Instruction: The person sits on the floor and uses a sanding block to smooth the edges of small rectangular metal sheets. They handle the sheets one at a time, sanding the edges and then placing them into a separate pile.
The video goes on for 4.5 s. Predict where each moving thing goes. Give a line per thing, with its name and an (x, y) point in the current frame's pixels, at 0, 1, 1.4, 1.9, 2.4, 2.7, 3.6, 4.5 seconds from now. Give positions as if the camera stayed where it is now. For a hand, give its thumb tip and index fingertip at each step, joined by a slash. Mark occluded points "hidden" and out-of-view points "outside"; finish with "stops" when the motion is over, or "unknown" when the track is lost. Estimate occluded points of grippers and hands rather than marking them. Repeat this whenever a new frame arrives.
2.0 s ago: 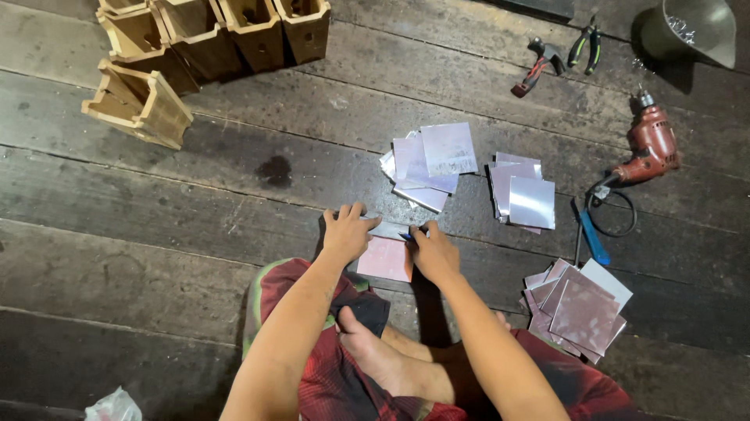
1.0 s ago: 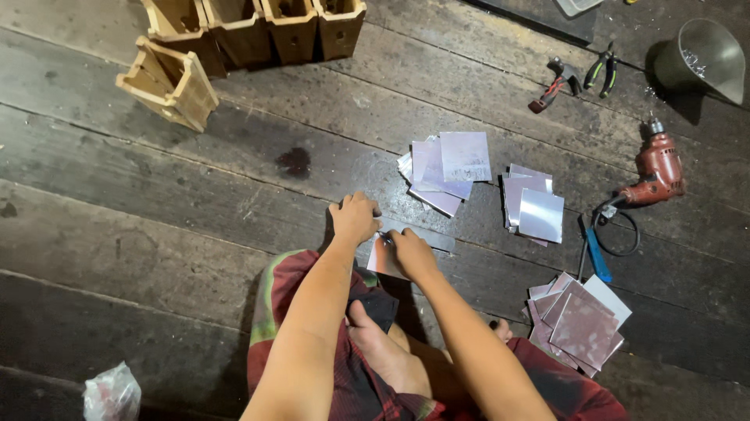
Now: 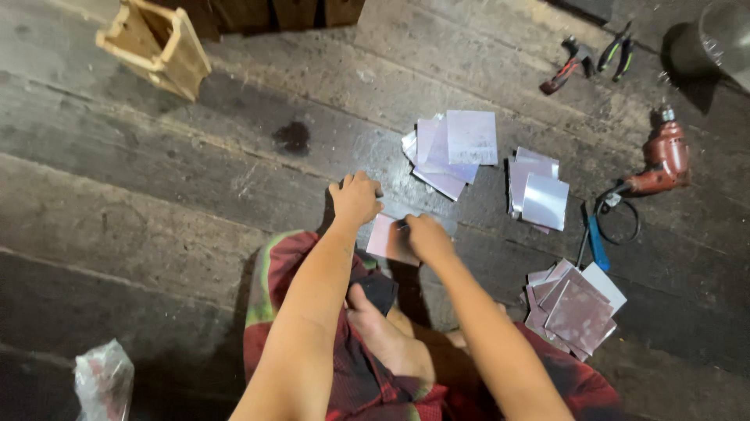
flat gray metal ruler: (401, 210) (491, 253) (487, 250) (478, 245) (462, 243) (415, 236) (402, 212) (406, 211)
small blue cutter: (403, 226) (510, 276) (504, 274) (496, 270) (485, 266) (445, 249) (423, 221) (391, 218)
pinkish square metal sheet: (393, 235) (406, 235) (405, 248) (403, 233) (403, 233) (395, 235) stops
left hand: (376, 204)/(378, 196) (395, 257)/(410, 211) (398, 281)/(414, 244) (416, 263)/(398, 216) (394, 263)/(396, 214) (396, 262)/(393, 214) (379, 215)/(378, 209) (376, 203)/(376, 196)
right hand: (415, 227)/(407, 227) (493, 284)/(509, 274) (484, 283)/(505, 272) (478, 277)/(495, 267) (466, 271)/(482, 262) (440, 261)/(445, 241) (429, 231)/(422, 217) (406, 220)/(397, 223)

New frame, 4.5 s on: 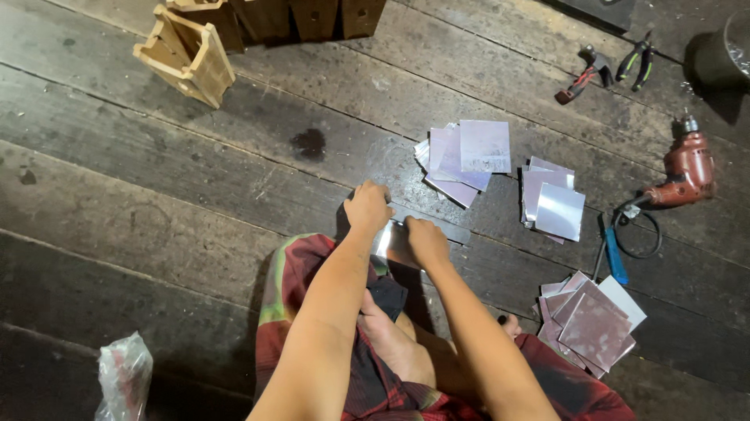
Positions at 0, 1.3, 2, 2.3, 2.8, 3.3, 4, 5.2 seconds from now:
flat gray metal ruler: (417, 219) (414, 220) (418, 220) (487, 238) (504, 252) (499, 250) (485, 250) (419, 221)
small blue cutter: (402, 225) (416, 230) (445, 233) (507, 265) (521, 284) (515, 284) (505, 280) (445, 229)
pinkish square metal sheet: (395, 240) (395, 240) (395, 240) (418, 244) (414, 250) (404, 242) (418, 239) (414, 245)
left hand: (388, 210)/(388, 203) (379, 203)/(384, 198) (389, 208)/(385, 196) (415, 251)/(423, 208) (401, 278)/(410, 243) (406, 285)/(412, 234) (391, 259)/(405, 232) (398, 262)/(401, 234)
right hand: (416, 227)/(408, 230) (427, 233)/(418, 234) (442, 251)/(450, 232) (489, 274)/(502, 264) (497, 289)/(518, 279) (495, 289)/(511, 280) (485, 285)/(503, 276) (443, 242)/(433, 228)

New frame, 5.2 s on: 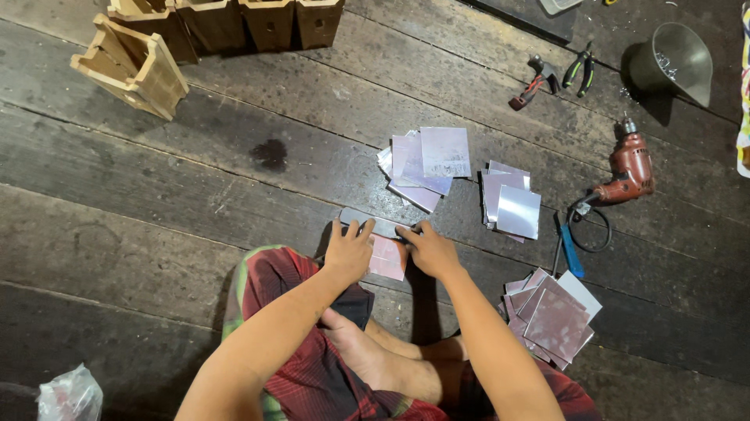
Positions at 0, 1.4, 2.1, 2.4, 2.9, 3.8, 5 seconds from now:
flat gray metal ruler: (384, 227) (389, 229) (388, 229) (387, 228) (388, 227) (456, 244) (466, 246)
small blue cutter: (410, 234) (385, 238) (381, 235) (409, 244) (395, 241) (475, 274) (481, 275)
pinkish square metal sheet: (386, 251) (386, 251) (386, 251) (386, 251) (386, 251) (388, 249) (391, 276)
left hand: (365, 269)/(367, 240) (363, 218)/(357, 208) (362, 218)/(356, 206) (359, 216)/(355, 207) (359, 214)/(356, 206) (378, 267)/(384, 220) (375, 279)/(399, 265)
right hand: (408, 246)/(398, 233) (394, 242)/(391, 242) (389, 238)/(387, 241) (416, 249)/(416, 251) (405, 247)/(397, 245) (460, 281)/(472, 273) (463, 278)/(479, 270)

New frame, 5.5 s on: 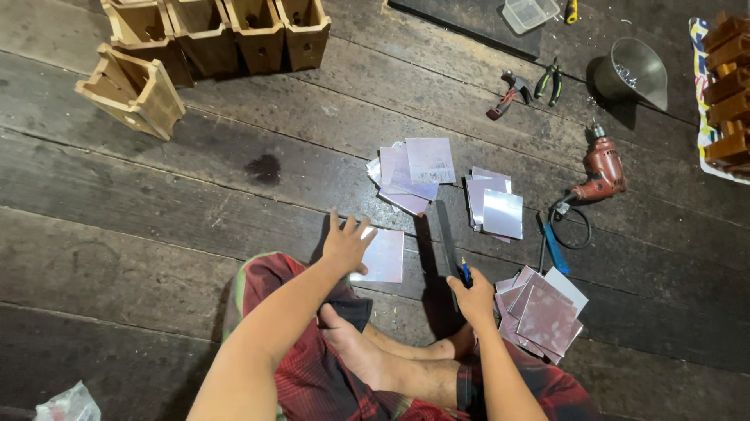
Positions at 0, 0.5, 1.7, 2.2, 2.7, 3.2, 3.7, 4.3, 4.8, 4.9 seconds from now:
flat gray metal ruler: (449, 246) (442, 244) (378, 237) (374, 229) (376, 232) (376, 231) (377, 230) (377, 231) (380, 223) (377, 220)
small blue cutter: (466, 275) (461, 272) (406, 248) (403, 230) (376, 244) (367, 242) (366, 238) (423, 255) (437, 274) (438, 276)
left hand: (367, 273)/(373, 232) (381, 290)/(399, 250) (368, 259)/(374, 258) (369, 250)/(370, 234) (353, 226)/(348, 216) (352, 223)/(347, 216) (352, 222)/(347, 214) (357, 227)/(350, 211) (351, 220)/(349, 211) (349, 206)/(349, 201)
right hand: (450, 278)/(463, 271) (446, 277)/(457, 269) (402, 261)/(405, 245) (395, 244)/(394, 231) (386, 252)/(375, 238) (373, 241)/(369, 238) (368, 244)/(367, 240) (425, 260)/(424, 257) (430, 276)/(435, 271) (431, 277)/(436, 271)

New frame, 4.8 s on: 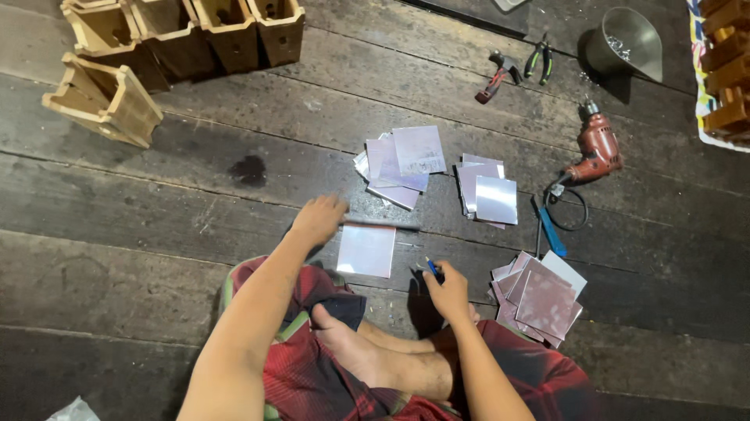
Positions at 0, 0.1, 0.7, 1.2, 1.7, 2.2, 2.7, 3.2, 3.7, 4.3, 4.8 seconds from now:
flat gray metal ruler: (373, 221) (370, 218) (379, 229) (379, 229) (379, 229) (379, 229) (366, 221) (364, 185) (349, 215) (347, 190) (355, 208)
small blue cutter: (434, 269) (434, 271) (443, 274) (449, 270) (455, 270) (598, 315) (532, 249) (481, 211) (441, 167) (467, 143) (409, 257)
pinkish square metal sheet: (367, 250) (367, 250) (372, 251) (360, 252) (394, 249) (552, 307) (564, 306) stops
square metal sheet with dark markings: (418, 151) (418, 151) (418, 151) (418, 151) (418, 151) (418, 151) (418, 151) (418, 151) (422, 141) (435, 135) (380, 249)
left hand: (343, 219)/(341, 210) (340, 206)/(341, 201) (414, 271)/(382, 224) (395, 265)/(389, 220) (385, 252)/(390, 212) (457, 259)/(451, 221) (351, 230)/(353, 212) (349, 208)/(340, 184) (344, 231)/(340, 212) (341, 214)/(328, 196) (353, 223)/(339, 205)
right hand: (426, 272)/(432, 266) (428, 273)/(433, 266) (433, 275)/(439, 265) (440, 271)/(446, 259) (449, 268)/(444, 259) (585, 313)/(593, 313) (516, 262)/(533, 249) (466, 221)/(483, 202) (429, 169)/(443, 162) (446, 143)/(454, 146) (390, 259)/(409, 251)

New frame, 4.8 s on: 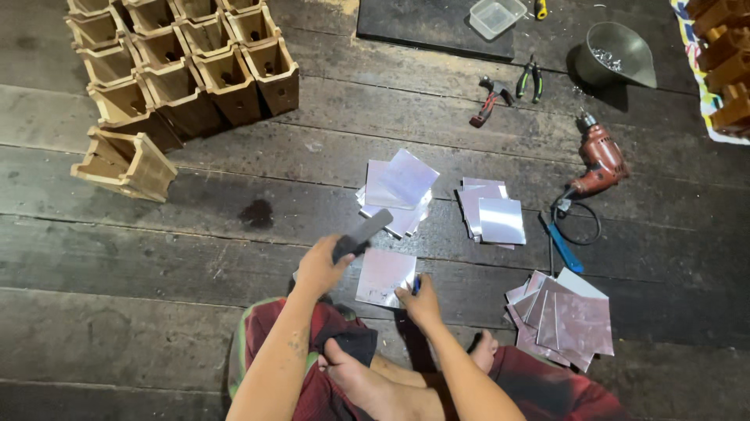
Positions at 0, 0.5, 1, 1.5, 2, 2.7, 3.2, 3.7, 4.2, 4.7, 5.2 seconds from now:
flat gray metal ruler: (353, 241) (369, 267) (373, 264) (383, 260) (375, 261) (369, 257) (372, 257) (371, 259) (371, 261) (396, 264) (484, 263)
small blue cutter: (416, 284) (418, 284) (411, 271) (420, 263) (398, 278) (391, 270) (389, 271) (374, 268) (425, 277) (442, 276) (507, 296)
square metal sheet with dark markings: (387, 278) (389, 281) (384, 283) (384, 283) (384, 283) (384, 283) (384, 283) (384, 283) (384, 283) (384, 283) (390, 301)
left hand: (354, 256)/(340, 239) (371, 288)/(372, 255) (376, 280)/(376, 257) (367, 265)/(369, 260) (366, 259)/(366, 254) (363, 257)/(361, 250) (365, 258)/(361, 251) (365, 257)/(362, 252) (363, 257)/(361, 249) (358, 255)/(347, 234) (385, 296)/(386, 288)
right hand: (397, 288)/(415, 278) (397, 289)/(416, 283) (402, 280)/(409, 263) (413, 272)/(420, 261) (406, 295)/(399, 269) (402, 275)/(397, 273) (397, 273)/(394, 273) (379, 272)/(378, 273) (423, 282)/(431, 278) (433, 288)/(448, 275) (486, 298)/(502, 293)

